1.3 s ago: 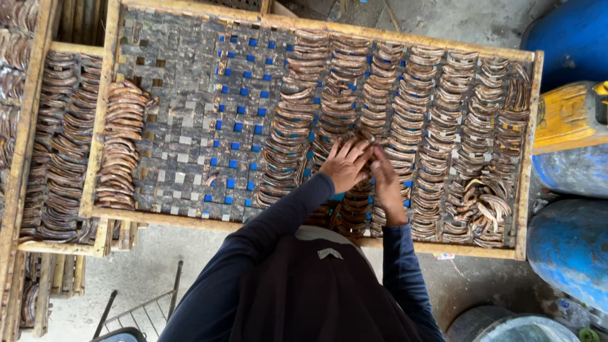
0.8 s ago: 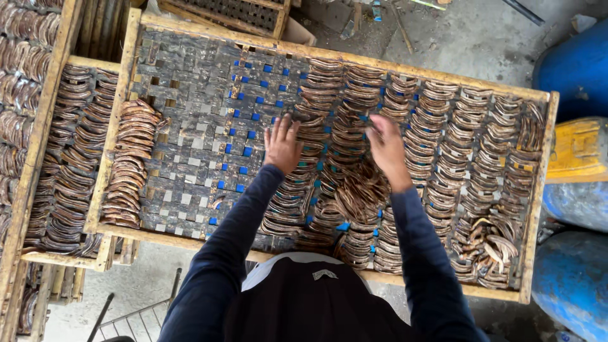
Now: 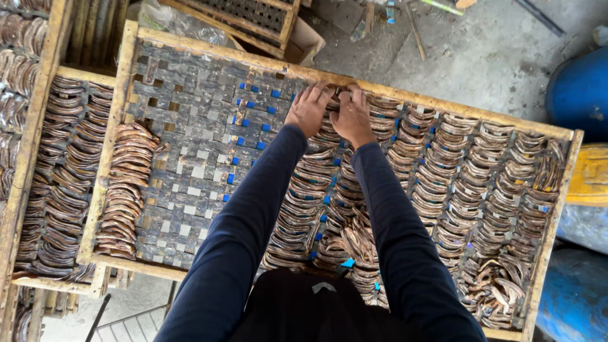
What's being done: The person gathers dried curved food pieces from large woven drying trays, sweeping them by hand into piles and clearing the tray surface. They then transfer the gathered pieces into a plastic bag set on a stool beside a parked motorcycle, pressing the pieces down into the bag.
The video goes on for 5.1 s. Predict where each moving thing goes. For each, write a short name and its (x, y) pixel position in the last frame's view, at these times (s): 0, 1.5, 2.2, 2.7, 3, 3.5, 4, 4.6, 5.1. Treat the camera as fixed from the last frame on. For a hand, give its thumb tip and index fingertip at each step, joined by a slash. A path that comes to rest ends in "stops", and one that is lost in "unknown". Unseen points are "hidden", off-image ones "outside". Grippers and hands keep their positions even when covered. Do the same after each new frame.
dried curved brown slice: hidden hidden (314, 170) (317, 170) (297, 158) (152, 120) (147, 125) stops
dried curved brown slice: hidden hidden hidden hidden hidden hidden hidden (322, 173) (201, 127)
left hand: (326, 107)/(337, 83) (304, 168)/(312, 157) (308, 166)/(311, 150) (307, 160)/(307, 157) (282, 152)/(282, 149) (148, 103)/(142, 99) (144, 113)/(142, 110) (310, 170)/(319, 160) (195, 123)/(200, 112)
right hand: (329, 110)/(338, 87) (311, 176)/(317, 151) (306, 183)/(319, 154) (331, 162)/(333, 159) (309, 151)/(312, 142) (172, 117)/(173, 114) (229, 144)/(229, 136) (334, 170)/(336, 166) (218, 128)/(216, 123)

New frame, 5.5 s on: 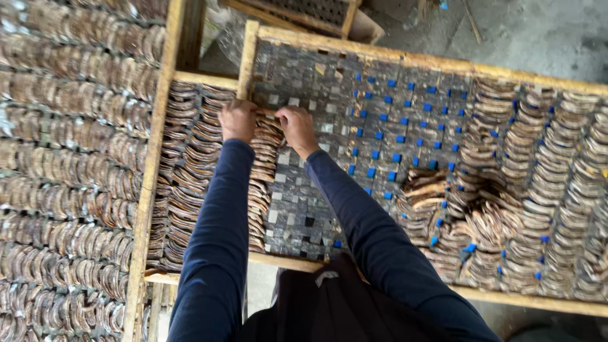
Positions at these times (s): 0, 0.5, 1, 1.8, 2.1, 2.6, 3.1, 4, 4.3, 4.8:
dried curved brown slice: hidden hidden (432, 172) (271, 104) (261, 109) (271, 110) (271, 110) (271, 110) (271, 110) hidden
dried curved brown slice: hidden hidden hidden hidden hidden hidden hidden (413, 191) (410, 181) (294, 115)
left hand: (254, 103)/(257, 100) (312, 120)/(308, 117) (413, 167)/(415, 161) (257, 98)/(254, 90) (249, 105)/(249, 96) (248, 111)/(243, 99) (401, 176)/(406, 161) (403, 187)/(403, 181) (399, 178)/(398, 172) (278, 103)/(277, 98)
right hand: (275, 109)/(271, 105) (436, 156)/(432, 146) (442, 169)/(443, 163) (279, 97)/(281, 93) (272, 103)/(272, 101) (319, 128)/(318, 119) (401, 191)/(425, 163) (412, 195)/(418, 189) (416, 182)/(416, 174) (304, 113)/(308, 108)

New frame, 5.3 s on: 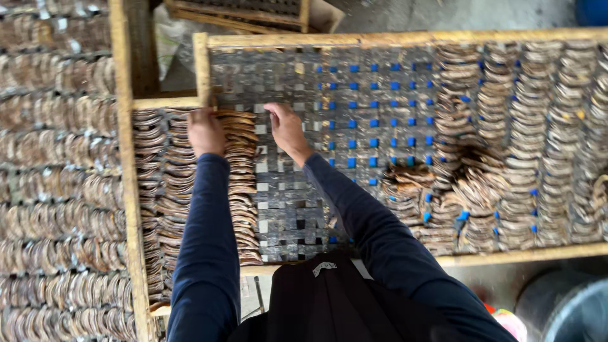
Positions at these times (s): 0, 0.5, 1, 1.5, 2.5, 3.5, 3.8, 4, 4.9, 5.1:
small bunch of dried curved slices: hidden (394, 178) (385, 186) (390, 192) (383, 212) (380, 210) (384, 172) (355, 171) (363, 186) (363, 186)
left hand: (212, 109)/(213, 102) (370, 170)/(369, 156) (378, 177)/(375, 175) (389, 169)/(392, 162) (375, 216)/(379, 200) (374, 220)/(371, 192) (352, 189)/(345, 174) (336, 180)/(337, 174) (353, 161)/(356, 157) (352, 163)/(353, 157)
right hand: (266, 108)/(260, 100) (387, 188)/(404, 157) (400, 185)/(403, 172) (405, 167)/(403, 160) (377, 232)/(392, 201) (385, 222)/(391, 207) (381, 186)/(393, 165) (357, 190)/(364, 160) (410, 175)/(409, 167) (410, 173)/(413, 161)

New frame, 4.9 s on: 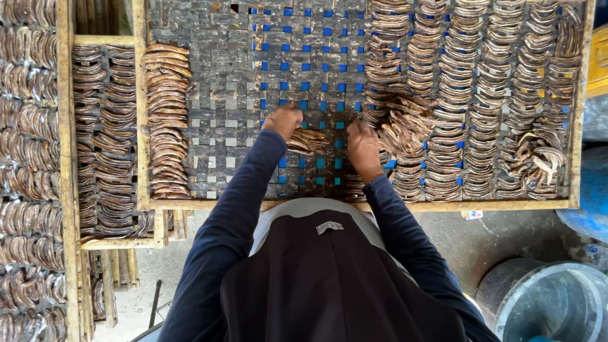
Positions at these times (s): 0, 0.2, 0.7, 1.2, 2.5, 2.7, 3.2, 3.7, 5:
large bunch of dried curved slices: (406, 123) (406, 123) (406, 123) (406, 123) (406, 123) (406, 123) (406, 122) (400, 120) (395, 95)
small bunch of dried curved slices: (307, 142) (307, 142) (304, 139) (307, 141) (306, 140) (299, 142) (300, 142) (298, 141) (293, 138)
thin dark dried slice: (357, 125) (357, 125) (353, 135) (358, 143) (308, 126) hidden hidden hidden hidden
left hand: (300, 119)/(303, 115) (298, 120)/(299, 114) (295, 117)/(297, 110) (301, 124)/(304, 120) (290, 127)/(290, 117) (292, 134)/(292, 122) (288, 132)/(288, 122) (294, 143)/(294, 135) (277, 154)/(278, 149)
right hand: (350, 131)/(348, 122) (349, 129)/(351, 115) (350, 130)/(352, 119) (357, 133)/(362, 126) (327, 130)/(328, 121) (302, 139)/(298, 128) (377, 144)/(392, 102) (374, 153)/(384, 94) (394, 94)/(395, 53)

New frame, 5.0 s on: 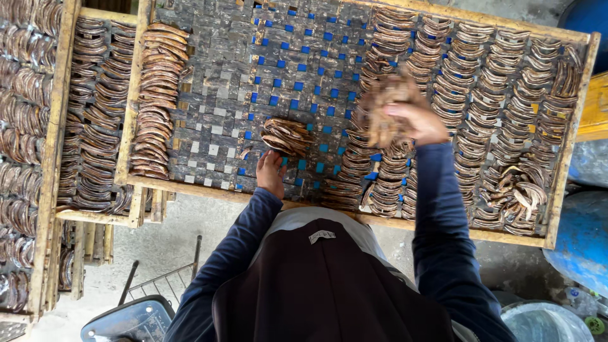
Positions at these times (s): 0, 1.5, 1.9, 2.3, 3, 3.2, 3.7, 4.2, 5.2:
large bunch of dried curved slices: (388, 109) (293, 137) (293, 136) (293, 135) (292, 132) (288, 132) (287, 135) (232, 165) outside
handful of dried curved slices: hidden (391, 139) (361, 123) (341, 121) hidden hidden hidden hidden hidden
left hand: (269, 151)/(271, 147) (283, 138)/(274, 148) (284, 139)/(274, 150) (281, 140)/(275, 148) (275, 137)/(272, 143) (274, 135)/(273, 136) (271, 127)/(277, 126) (244, 153)/(229, 144) outside
right hand: (388, 108)/(395, 68) (369, 153)/(382, 135) (357, 132)/(365, 115) (346, 131)/(337, 102) (278, 126)/(294, 98) (279, 137)/(291, 109) (284, 120)/(284, 109) (247, 146)/(239, 126) outside

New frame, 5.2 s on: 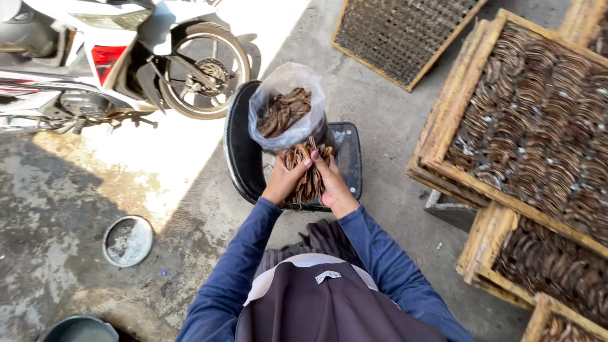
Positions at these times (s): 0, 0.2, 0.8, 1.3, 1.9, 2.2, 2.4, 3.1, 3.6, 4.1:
large bunch of dried curved slices: (304, 169) (284, 145) (307, 129) (306, 153) (301, 144) (299, 145) (297, 143) (296, 142) (291, 151) (299, 141)
clear plastic bag of dried slices: (288, 107) (288, 107) (288, 107) (288, 107) (288, 107) (297, 152) (295, 146) stops
left hand: (309, 161)/(304, 149) (285, 134)/(283, 127) (317, 111)/(311, 110) (311, 162)/(298, 145) (319, 155)/(319, 136) (317, 165)/(316, 155) (312, 168)/(314, 161) (311, 168)/(320, 161) (312, 179)/(325, 170) (293, 164)/(296, 157)
right hand: (318, 153)/(314, 148) (295, 127)/(291, 125) (318, 105)/(328, 109) (316, 156)/(328, 154) (326, 157)/(342, 152) (327, 157)/(328, 163) (322, 146)/(323, 154) (323, 145)/(320, 155) (315, 149)/(313, 157) (324, 143)/(321, 149)

